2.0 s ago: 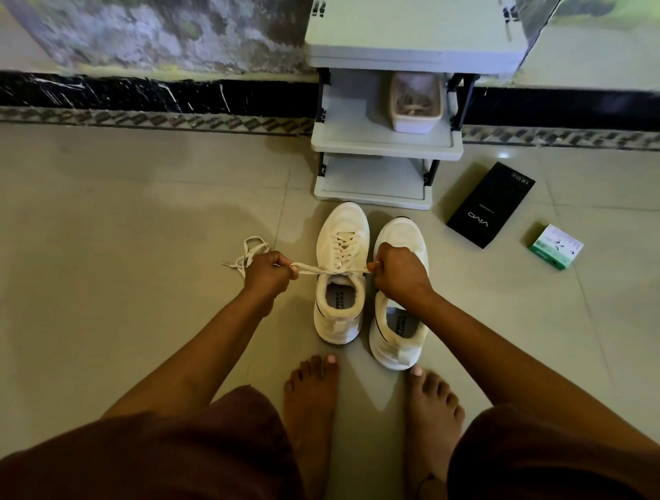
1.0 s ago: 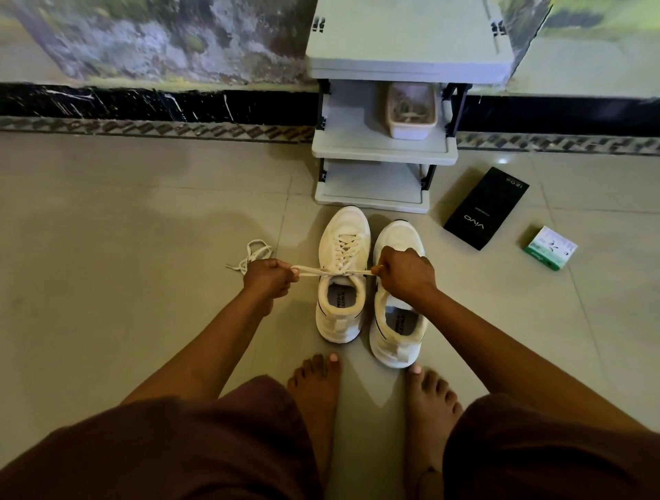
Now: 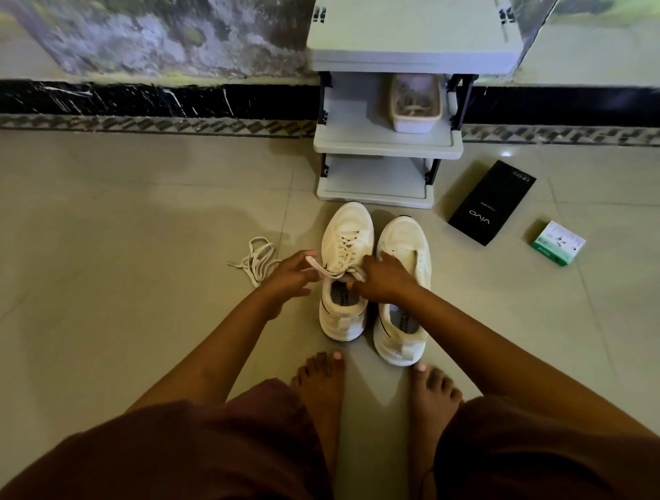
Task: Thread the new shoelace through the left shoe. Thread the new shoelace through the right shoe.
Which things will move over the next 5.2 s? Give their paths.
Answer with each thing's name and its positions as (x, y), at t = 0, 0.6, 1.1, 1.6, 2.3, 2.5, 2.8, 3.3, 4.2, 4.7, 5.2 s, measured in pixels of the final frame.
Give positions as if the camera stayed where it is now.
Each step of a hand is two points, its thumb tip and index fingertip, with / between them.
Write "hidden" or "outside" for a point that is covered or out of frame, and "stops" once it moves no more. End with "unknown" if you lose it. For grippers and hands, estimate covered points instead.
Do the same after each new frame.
white sneaker, left foot: (345, 272) (307, 273) stops
white shoelace tied in a bow: (340, 270) (301, 271) stops
long white shoelace: (257, 261) (258, 259) (256, 262) (265, 203) outside outside outside (456, 61) (463, 148) (458, 166) (420, 165)
left hand: (322, 273)/(322, 255) (258, 262)/(266, 252) (252, 271)/(246, 264) (269, 214)/(265, 206) outside outside outside (415, 64)/(422, 65) outside outside outside
right hand: (348, 280)/(363, 261) (322, 278)/(327, 255) (332, 273)/(330, 268) (349, 242)/(345, 236) outside outside outside outside outside outside (475, 15)/outside

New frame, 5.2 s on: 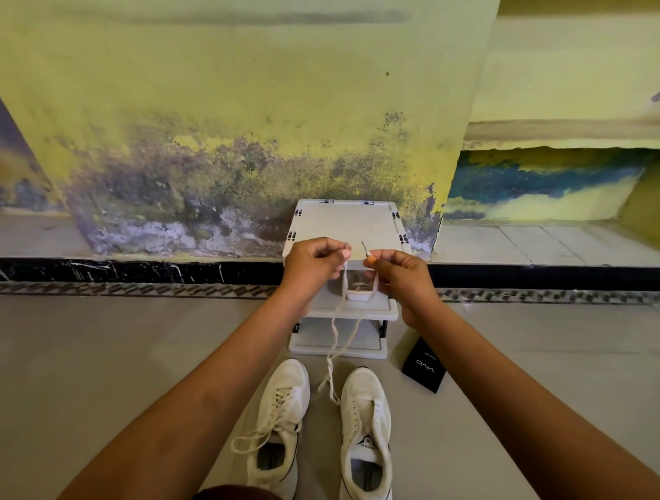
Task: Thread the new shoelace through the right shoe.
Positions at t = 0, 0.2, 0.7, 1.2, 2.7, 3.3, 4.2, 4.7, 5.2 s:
long white shoelace: (338, 345) (346, 340) (342, 338) (363, 322) (339, 302) (341, 311) (406, 392) (454, 388) (431, 436)
left hand: (346, 251)/(351, 247) (353, 251)/(356, 246) (352, 246)/(356, 243) (297, 246)/(301, 242) (280, 267)/(283, 269) (286, 272)/(290, 275) (392, 283)/(413, 286) (342, 291)/(349, 288) (371, 337)/(378, 332)
right hand: (368, 260)/(368, 256) (359, 258)/(358, 258) (353, 254)/(344, 259) (355, 301)/(359, 322) (399, 344)/(400, 356) (411, 331)/(405, 344) (398, 302)/(385, 316) (438, 307)/(434, 323) (380, 339)/(376, 333)

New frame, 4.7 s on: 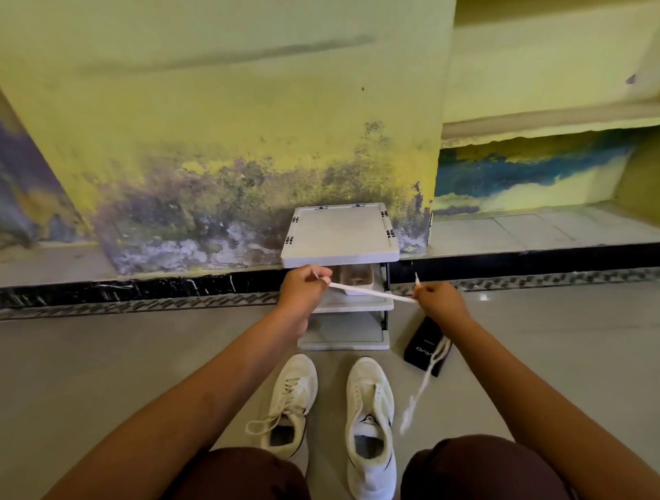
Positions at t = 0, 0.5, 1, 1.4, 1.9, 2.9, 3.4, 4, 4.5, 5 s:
long white shoelace: (433, 356) (417, 401) (405, 407) (432, 404) (431, 402) (414, 389) (390, 388) (365, 387) (363, 391) (362, 386)
left hand: (327, 277)/(333, 274) (360, 319)/(366, 315) (363, 385)/(356, 373) (355, 388)/(357, 388) (347, 386)/(356, 385) (321, 369)/(331, 376) unknown
right hand: (418, 288)/(415, 302) (368, 319)/(364, 316) (372, 375)/(372, 376) (364, 384)/(363, 388) (361, 389)/(356, 391) (358, 401)/(367, 372) (358, 405)/(368, 372) (358, 405)/(367, 373) (402, 399)/(394, 392) (397, 388)/(398, 388)

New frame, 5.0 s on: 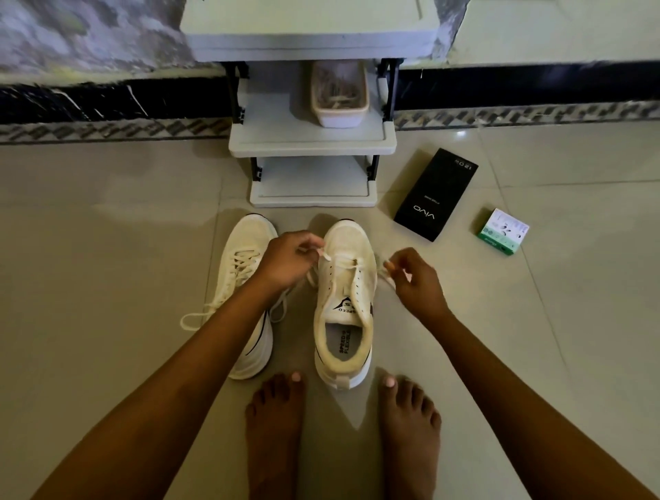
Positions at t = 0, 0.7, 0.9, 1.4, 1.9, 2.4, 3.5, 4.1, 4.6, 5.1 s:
long white shoelace: (341, 263) (339, 239) (324, 248) (318, 303) (313, 311) (305, 301) (378, 240) (356, 261) (346, 261) (347, 261)
left hand: (319, 248)/(325, 240) (272, 165)/(289, 162) (290, 179)/(302, 179) (347, 256)/(351, 257) (353, 263)/(359, 266) (353, 258)/(355, 247) (330, 265)/(348, 252) (330, 269)/(348, 252) (272, 245)/(290, 239) (303, 275)/(297, 274)
right hand: (388, 264)/(389, 264) (405, 247)/(391, 261) (349, 229)/(324, 251) (344, 281)/(367, 261) (362, 271)/(362, 254) (364, 264)/(363, 262) (407, 167)/(400, 178) (371, 245)/(374, 254) (401, 218)/(386, 232) (369, 231)/(359, 229)

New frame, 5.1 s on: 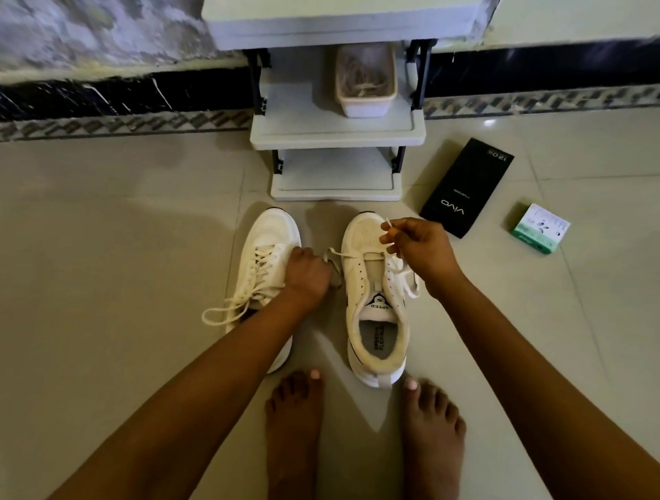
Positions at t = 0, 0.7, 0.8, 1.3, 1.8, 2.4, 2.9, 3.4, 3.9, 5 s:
long white shoelace: (369, 258) (363, 180) (382, 131) outside hidden outside hidden outside (376, 245) (379, 258)
left hand: (323, 271)/(317, 269) outside outside unknown
right hand: (394, 227)/(383, 224) outside outside unknown

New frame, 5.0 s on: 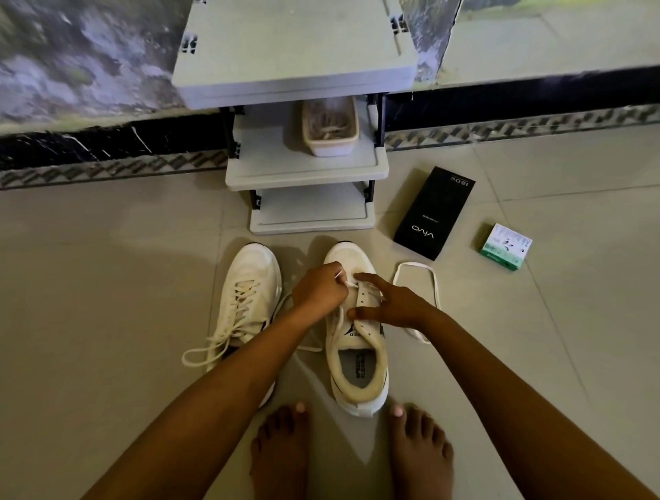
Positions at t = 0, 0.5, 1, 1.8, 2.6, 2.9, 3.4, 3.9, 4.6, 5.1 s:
white sneaker, right foot: (356, 329) (351, 332) (342, 344) (342, 344) (342, 344) (342, 344) (342, 344) (342, 344) (342, 344) (347, 333)
long white shoelace: (356, 286) (345, 290) (344, 291) outside outside (316, 127) (295, 344) (305, 320) (299, 332) (303, 353)
left hand: (340, 282)/(346, 283) (331, 288)/(329, 288) (304, 250)/(315, 257) unknown
right hand: (347, 312)/(354, 273) (346, 315)/(357, 277) (377, 274)/(367, 272) unknown

